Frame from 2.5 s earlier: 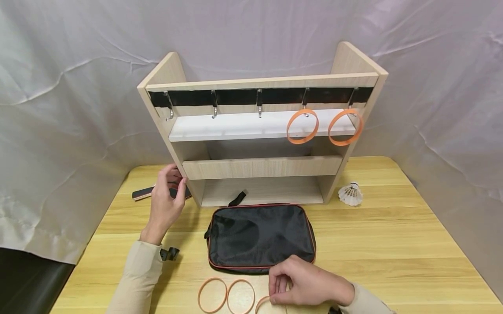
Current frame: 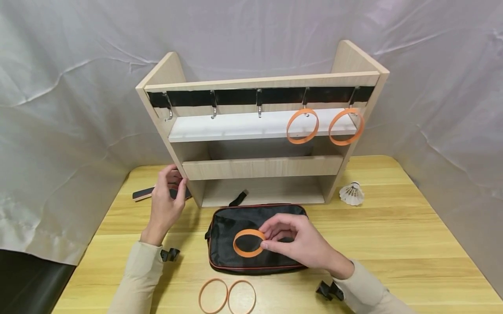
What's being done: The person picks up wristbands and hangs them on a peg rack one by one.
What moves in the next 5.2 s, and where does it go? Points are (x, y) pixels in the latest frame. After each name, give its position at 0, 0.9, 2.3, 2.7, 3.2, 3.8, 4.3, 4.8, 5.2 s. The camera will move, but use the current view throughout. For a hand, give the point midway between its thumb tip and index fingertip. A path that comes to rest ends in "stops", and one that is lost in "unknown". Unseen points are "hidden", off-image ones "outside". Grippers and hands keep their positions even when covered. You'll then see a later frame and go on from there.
orange wristband: (249, 243) (250, 208) (266, 129) (266, 129) (266, 131) (266, 134) (262, 122) stops
right hand: (263, 239) (267, 207) (284, 130) (282, 134) (280, 147) (275, 156) (268, 174) (264, 176) (254, 190)

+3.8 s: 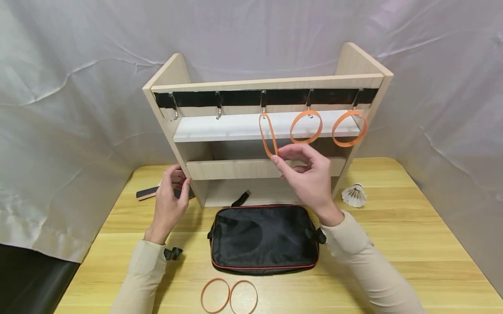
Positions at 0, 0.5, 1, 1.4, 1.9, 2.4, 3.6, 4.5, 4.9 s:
orange wristband: (269, 135) (265, 123) stops
right hand: (278, 157) (271, 174) (267, 177) (257, 190) (245, 221) (243, 246) (246, 279) (248, 285) (248, 287)

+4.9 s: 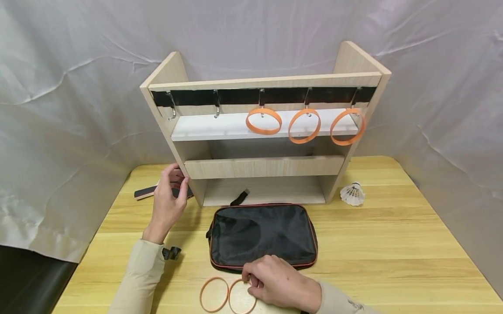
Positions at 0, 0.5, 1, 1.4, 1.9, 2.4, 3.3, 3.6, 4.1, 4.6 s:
orange wristband: (243, 297) (243, 298) (245, 295) (244, 297) (241, 292) (236, 262) (231, 220) (228, 208) (224, 182) (223, 159)
right hand: (246, 286) (247, 283) (247, 280) (246, 284) (247, 281) (246, 259) (243, 221) (241, 209) (241, 187) (241, 166)

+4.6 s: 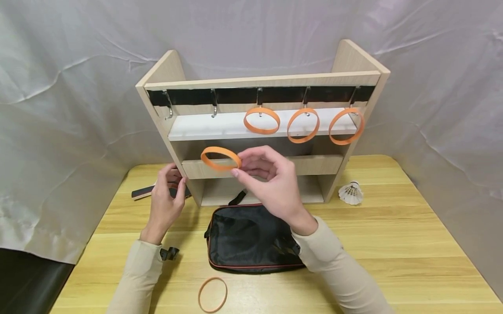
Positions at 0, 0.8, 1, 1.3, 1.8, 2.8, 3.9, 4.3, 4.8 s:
orange wristband: (221, 159) (216, 130) (217, 124) (221, 126) (218, 132) stops
right hand: (239, 166) (234, 139) (233, 134) (236, 134) (233, 143) (263, 125) (273, 112) (275, 111) (271, 121)

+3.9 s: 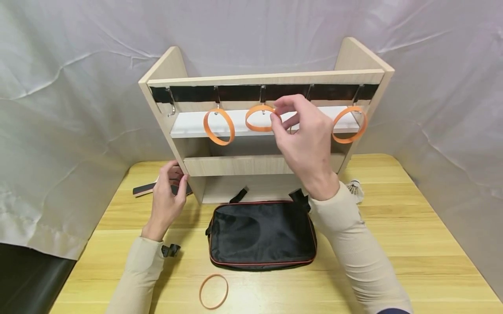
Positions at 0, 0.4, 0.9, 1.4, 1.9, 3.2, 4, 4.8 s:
right hand: (276, 109) (278, 109) (274, 119) (274, 141) (259, 165) (237, 208) (230, 229) (216, 255)

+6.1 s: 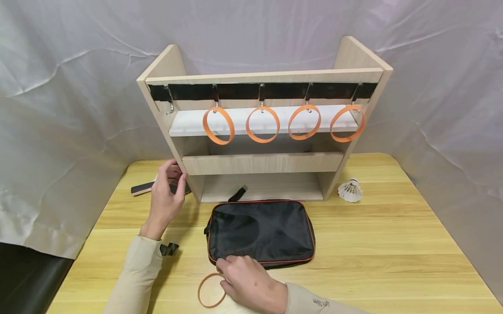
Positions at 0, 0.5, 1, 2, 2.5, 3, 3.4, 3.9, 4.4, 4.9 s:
orange wristband: (212, 290) (209, 294) (214, 296) (218, 267) (210, 255) (201, 228) (190, 209) (175, 184) (166, 169) (163, 145)
right hand: (221, 279) (216, 282) (215, 279) (219, 260) (219, 250) (210, 226) (200, 210) (186, 188) (178, 172) (175, 149)

